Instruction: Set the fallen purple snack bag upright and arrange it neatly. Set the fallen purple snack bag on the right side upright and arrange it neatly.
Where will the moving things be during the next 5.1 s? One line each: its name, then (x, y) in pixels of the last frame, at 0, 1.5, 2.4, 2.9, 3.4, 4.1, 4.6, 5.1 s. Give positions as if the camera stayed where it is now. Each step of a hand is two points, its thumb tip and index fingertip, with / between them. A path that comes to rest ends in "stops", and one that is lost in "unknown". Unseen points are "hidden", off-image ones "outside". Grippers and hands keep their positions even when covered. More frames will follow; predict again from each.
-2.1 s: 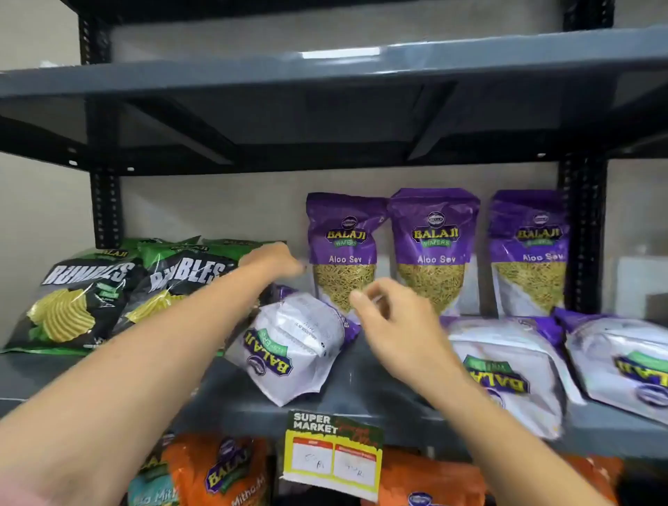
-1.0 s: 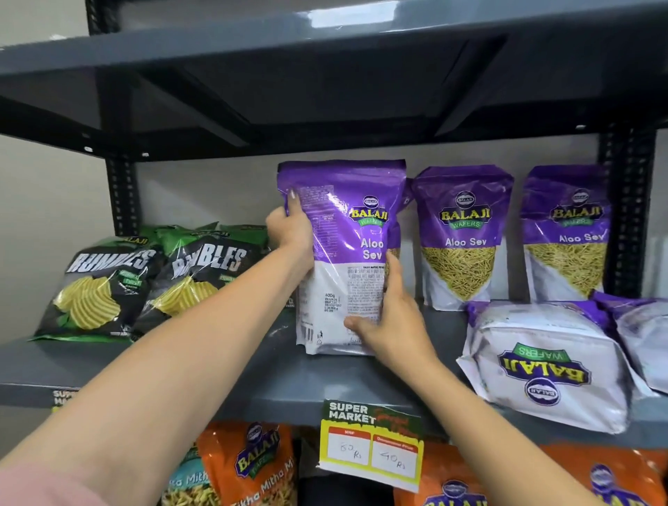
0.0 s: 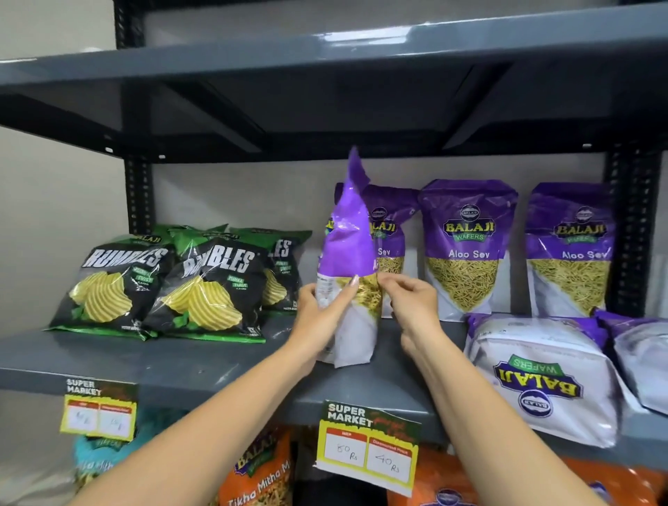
purple Balaji Aloo Sev bag: (350, 266) (317, 269) stops
purple Balaji Aloo Sev bag: (543, 373) (543, 373) (532, 374) (497, 307) (467, 268) (457, 266) stops
left hand: (363, 282)/(331, 286) (299, 304)/(290, 278) (533, 315)/(507, 352) (508, 310)/(430, 246) (479, 326)/(417, 234) (496, 314)/(459, 287) (499, 274)/(442, 281) (416, 265)/(419, 283)
right hand: (381, 282)/(377, 279) (341, 288)/(354, 303) (566, 319)/(593, 357) (520, 331)/(538, 286) (481, 335)/(518, 268) (503, 287)/(492, 290) (480, 290)/(483, 274) (461, 303)/(475, 285)

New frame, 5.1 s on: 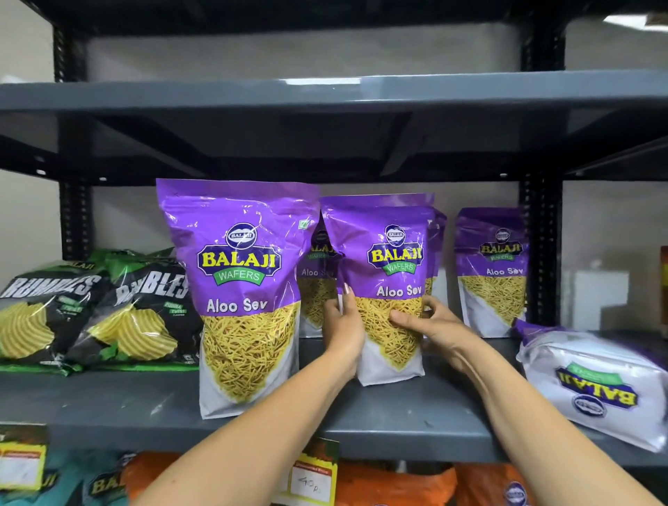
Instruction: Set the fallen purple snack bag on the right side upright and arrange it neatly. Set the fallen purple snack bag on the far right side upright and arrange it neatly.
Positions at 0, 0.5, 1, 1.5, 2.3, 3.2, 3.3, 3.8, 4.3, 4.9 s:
purple Balaji Aloo Sev bag: (593, 384) (593, 384) (593, 384) (593, 384) (579, 352) (535, 283) (536, 283) (553, 284) stops
left hand: (346, 287)/(352, 303) (326, 291)/(339, 302) (329, 297)/(337, 302) (566, 435)/(565, 386) (567, 325)/(517, 302) (562, 335)/(537, 304) (573, 342)/(543, 313) (628, 292)/(525, 296) (536, 281)/(528, 296) (564, 298)/(501, 297)
right hand: (387, 321)/(402, 303) (381, 323)/(421, 312) (382, 335)/(436, 328) (583, 297)/(596, 306) (604, 335)/(627, 318) (639, 291)/(599, 296) (619, 301)/(585, 303) (576, 311)/(558, 307) (602, 322)/(564, 308) (586, 343)/(568, 301)

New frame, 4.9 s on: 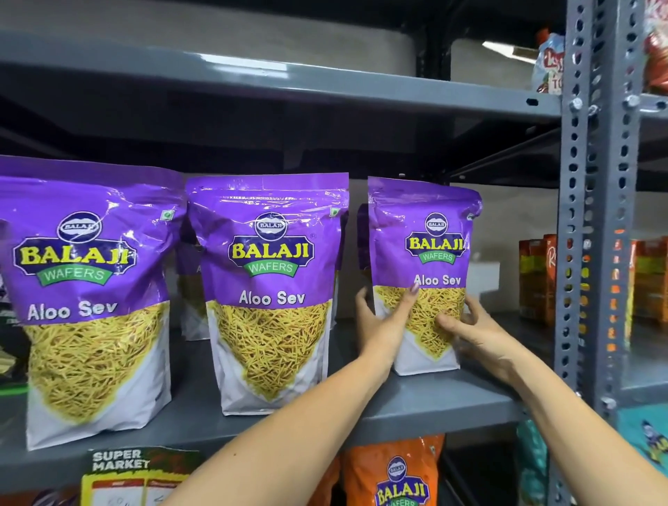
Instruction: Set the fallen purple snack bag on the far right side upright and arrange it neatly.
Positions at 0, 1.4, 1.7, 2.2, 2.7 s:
purple Balaji Aloo Sev bag: (92, 303) (92, 303) (92, 303) (92, 303) (106, 299)
purple Balaji Aloo Sev bag: (422, 275) (429, 288) stops
left hand: (426, 287)/(385, 288) (257, 299)/(210, 296) (259, 302)/(235, 296) (37, 334)/outside (36, 313)/(86, 312)
right hand: (440, 326)/(440, 289) (271, 362)/(335, 283) (284, 372)/(332, 297) (220, 383)/(239, 343) (93, 372)/(137, 335)

